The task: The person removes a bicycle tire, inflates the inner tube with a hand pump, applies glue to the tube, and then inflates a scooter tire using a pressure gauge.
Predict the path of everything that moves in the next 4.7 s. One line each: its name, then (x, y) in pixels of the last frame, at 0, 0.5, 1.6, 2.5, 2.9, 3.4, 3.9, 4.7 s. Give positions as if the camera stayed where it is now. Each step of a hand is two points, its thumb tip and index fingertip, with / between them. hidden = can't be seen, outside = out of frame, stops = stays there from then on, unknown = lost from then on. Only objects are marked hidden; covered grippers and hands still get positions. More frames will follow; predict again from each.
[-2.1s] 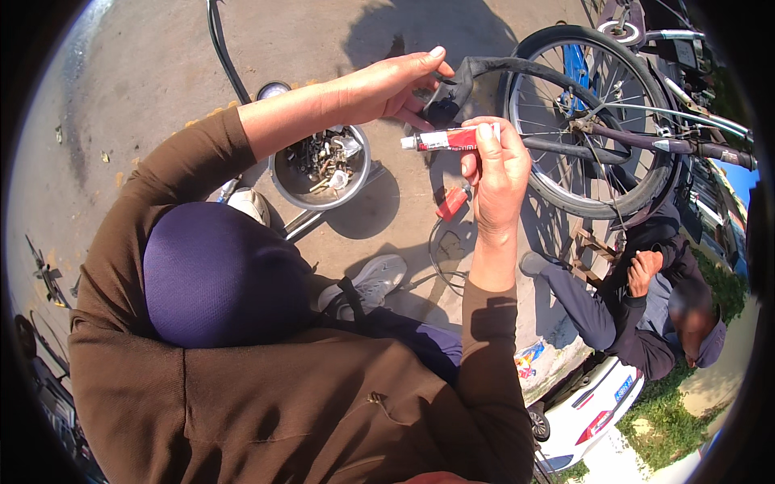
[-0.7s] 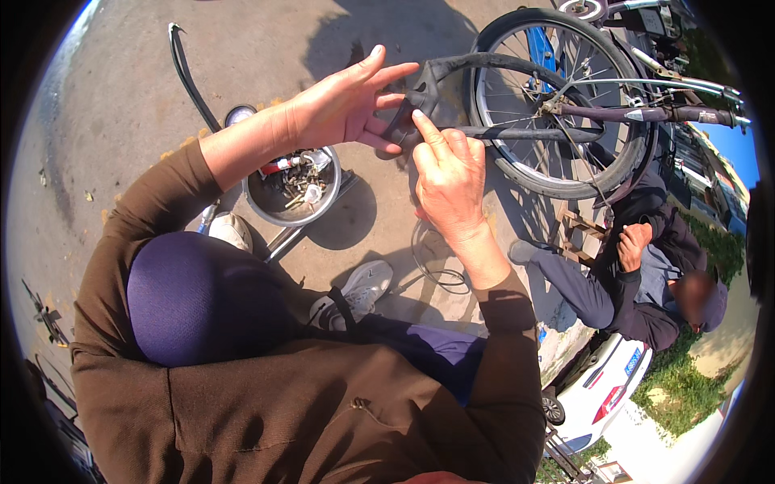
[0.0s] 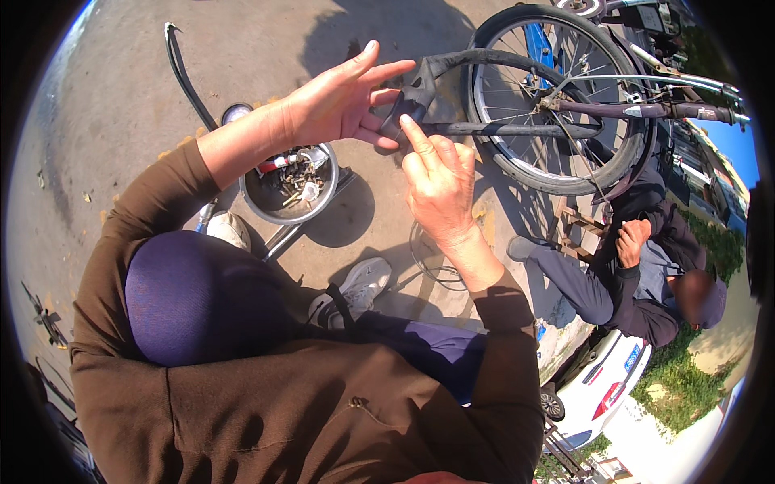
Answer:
left hand: (376, 40)/(417, 73) (377, 42)/(418, 74) (378, 40)/(420, 76) (376, 42)/(417, 76) (374, 42)/(418, 76) (375, 42)/(417, 79) (374, 45)/(415, 81) (358, 33)/(418, 62)
right hand: (413, 169)/(418, 166) (421, 159)/(426, 161) (418, 167)/(423, 166) (413, 170)/(417, 170) (418, 168)/(421, 166) (419, 163)/(421, 163) (417, 162)/(418, 160) (436, 105)/(448, 81)

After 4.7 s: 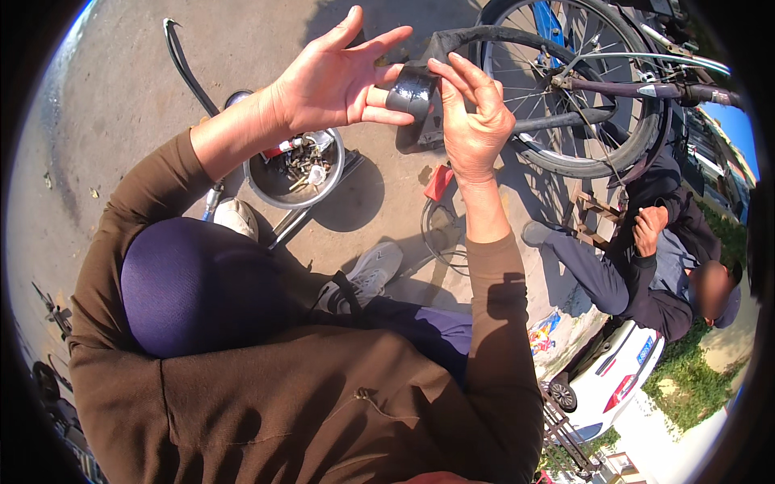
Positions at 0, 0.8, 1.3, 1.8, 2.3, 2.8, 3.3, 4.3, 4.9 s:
black bicycle inner tube: (441, 46) (399, 55) (400, 89) (401, 101) (397, 105) (391, 81) (399, 63) outside hidden
metal bowl of small parts: (294, 163) (294, 163) (294, 163) (294, 163) (303, 155) (391, 121) (391, 121) (391, 121) hidden
left hand: (353, 10)/(419, 38) (348, 33)/(381, 54) (342, 80)/(351, 93) (319, 95)/(326, 103) (289, 120)/(278, 120) (334, 132)/(324, 147) (211, 102)/(202, 115) (306, 128)/(276, 130) (196, 424)/(221, 404)
right hand: (440, 81)/(451, 54) (368, 175)/(377, 153) (390, 182)/(389, 175) (399, 190)/(396, 182) (390, 205)/(392, 196) (396, 194)/(405, 182) (387, 115)/(387, 108) (321, 187)/(319, 180) unknown

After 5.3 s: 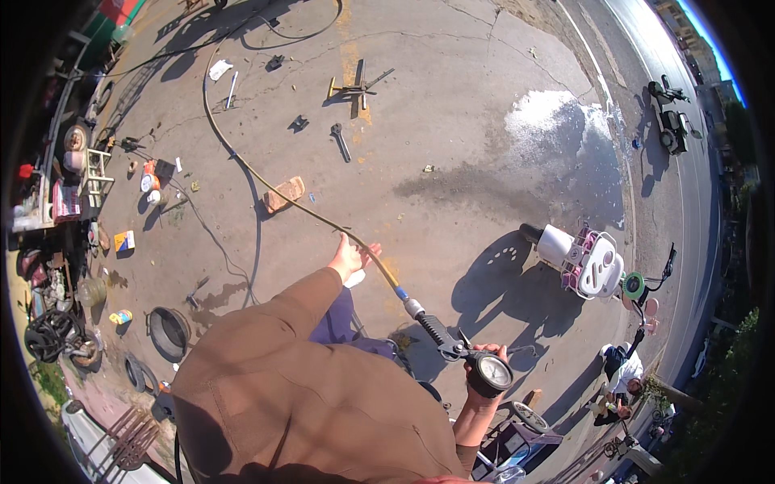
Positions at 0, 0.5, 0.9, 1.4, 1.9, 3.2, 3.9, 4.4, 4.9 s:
tire inflator with pressure gauge and hose: (480, 367) (529, 303) (590, 218) (623, 168) (643, 167) (644, 98) (648, 109) (658, 162) (659, 176)
left hand: (340, 231)/(361, 245) (370, 68)/(384, 64) (466, 5)/outside outside/(564, 1) (571, 34)/(575, 38) (640, 93)/(640, 93) (642, 173)/(640, 171) (668, 174)/(659, 177) (675, 171)/(673, 166)
right hand: (507, 350)/(489, 349) (531, 283)/(524, 282) (581, 206)/(579, 203) (615, 164)/(614, 162) (639, 158)/(640, 160) (639, 91)/(639, 91) (650, 98)/(644, 98) (653, 158)/(651, 160) (654, 170)/(652, 172)

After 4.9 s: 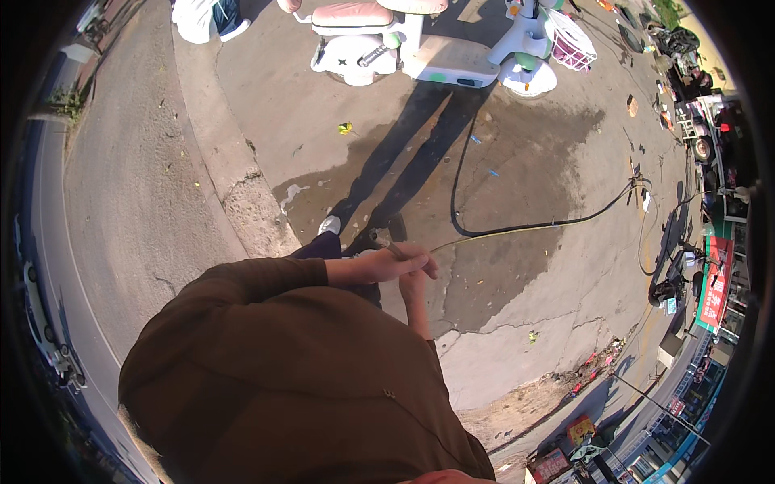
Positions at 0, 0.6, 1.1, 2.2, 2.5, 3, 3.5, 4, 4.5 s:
tire inflator with pressure gauge and hose: (390, 246) (330, 205) (333, 216) (261, 102) (270, 93) (285, 56) (283, 61) (287, 77) (282, 78)
left hand: (426, 257)/(434, 269) (280, 236)/(290, 215) (167, 245)/(166, 242) (167, 103)/(172, 101) (192, 64)/(198, 67) (203, 70)/(206, 75) (242, 63)/(249, 65) (243, 76)/(251, 78) (242, 71)/(250, 71)
right hand: (399, 258)/(401, 249) (334, 224)/(331, 217) (330, 225)/(333, 220) (252, 105)/(261, 112) (261, 101)/(268, 100) (270, 66)/(273, 64) (276, 63)/(276, 63) (278, 76)/(280, 77) (276, 80)/(277, 78)

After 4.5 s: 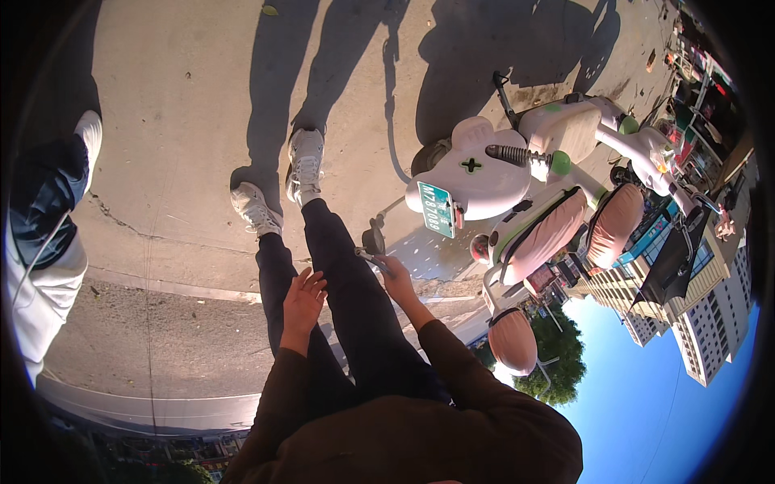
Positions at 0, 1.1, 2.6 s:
tire inflator with pressure gauge and hose: (374, 243) (416, 294) (411, 389)
pink and white electric scooter: (557, 181) (574, 168) (606, 185)
left hand: (292, 278)/(308, 268) (609, 145)/(575, 87) (718, 133)/(721, 130)
right hand: (385, 268)/(378, 258) (410, 269)/(419, 253) (432, 351)/(420, 334)

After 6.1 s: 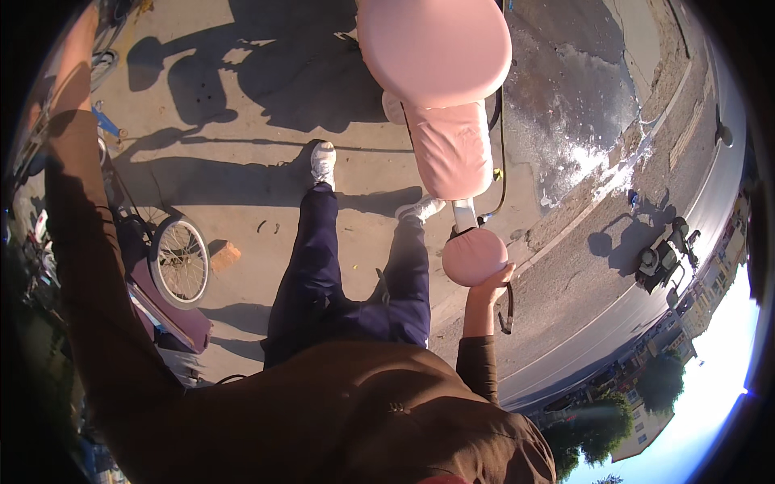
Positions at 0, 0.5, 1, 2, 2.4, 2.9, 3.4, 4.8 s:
tire inflator with pressure gauge and hose: (509, 302) (485, 236) (547, 280) (529, 172) (504, 166) (505, 164) (522, 177) (450, 224)
pink and white electric scooter: (436, 60) (379, 32) (370, 25) (344, 24) (359, 13) (364, 26) (433, 63) (433, 63)
right hand: (514, 262)/(500, 252) (510, 264)/(497, 255) (551, 290)/(546, 284) (520, 193)/(525, 184) (495, 183)/(498, 178) (498, 181)/(500, 177) (518, 198)/(521, 192) (512, 206)/(507, 170)

